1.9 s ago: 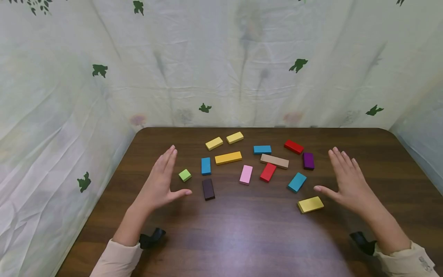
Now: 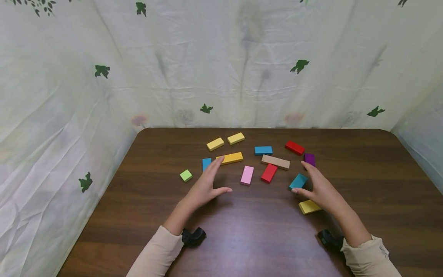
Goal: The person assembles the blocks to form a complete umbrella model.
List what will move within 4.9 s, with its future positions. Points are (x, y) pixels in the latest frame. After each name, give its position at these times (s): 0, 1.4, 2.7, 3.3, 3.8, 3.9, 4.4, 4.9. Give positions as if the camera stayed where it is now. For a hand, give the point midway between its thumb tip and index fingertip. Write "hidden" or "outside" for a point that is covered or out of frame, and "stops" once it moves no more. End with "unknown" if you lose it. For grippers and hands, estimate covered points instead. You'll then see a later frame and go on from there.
pink block: (247, 175) (247, 175) (245, 174) (245, 184) (248, 196) (249, 200) (250, 211) (252, 215)
teal blue block: (298, 182) (298, 182) (298, 180) (293, 181) (287, 183) (286, 183) (278, 189) (272, 194)

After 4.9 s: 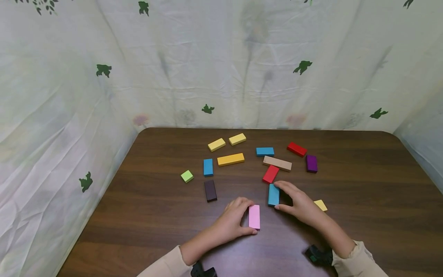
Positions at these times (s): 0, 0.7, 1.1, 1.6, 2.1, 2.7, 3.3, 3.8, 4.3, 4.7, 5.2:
pink block: (254, 217) (256, 218) (256, 218) (258, 218) (263, 217) stops
teal blue block: (274, 195) (268, 195) (264, 194) stops
left hand: (250, 217) (251, 216) (248, 214) (251, 214) (255, 212) stops
right hand: (268, 194) (261, 195) (258, 193) stops

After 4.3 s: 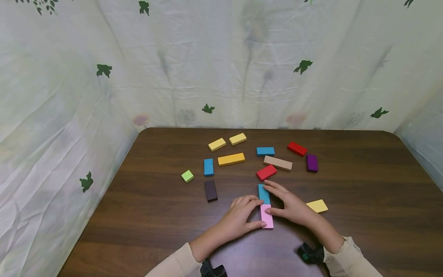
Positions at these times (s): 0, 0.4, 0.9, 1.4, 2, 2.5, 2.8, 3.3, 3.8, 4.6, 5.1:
left hand: (259, 212) (259, 212) (259, 210) (253, 186) (254, 170) (258, 169) (258, 170) (258, 173) (255, 175) (257, 169) (258, 170)
right hand: (257, 197) (258, 204) stops

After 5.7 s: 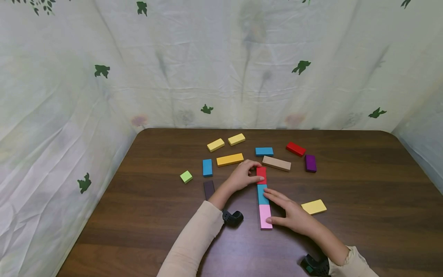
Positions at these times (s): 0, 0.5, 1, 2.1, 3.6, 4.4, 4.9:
long orange-yellow block: (230, 160) (230, 160) (230, 160) (230, 160) (230, 160) (231, 159) (240, 159)
left hand: (256, 172) (255, 172) (256, 173) (255, 174) (238, 157) (228, 158) (237, 159)

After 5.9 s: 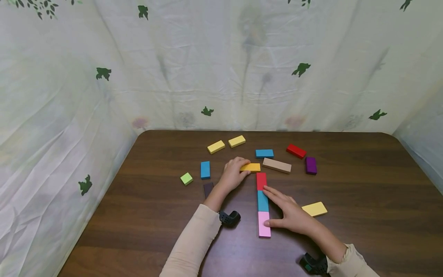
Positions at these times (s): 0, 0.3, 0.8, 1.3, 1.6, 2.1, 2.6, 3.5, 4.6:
left hand: (244, 166) (245, 166) (245, 168) (245, 168) (244, 169) (244, 169) (247, 171) (251, 182) (250, 182)

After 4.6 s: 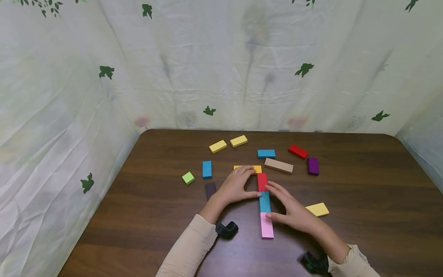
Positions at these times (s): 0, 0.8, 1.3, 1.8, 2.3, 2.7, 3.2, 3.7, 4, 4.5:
right hand: (258, 199) (265, 173) (269, 162) (273, 163) (277, 165) (279, 167) (279, 167) stops

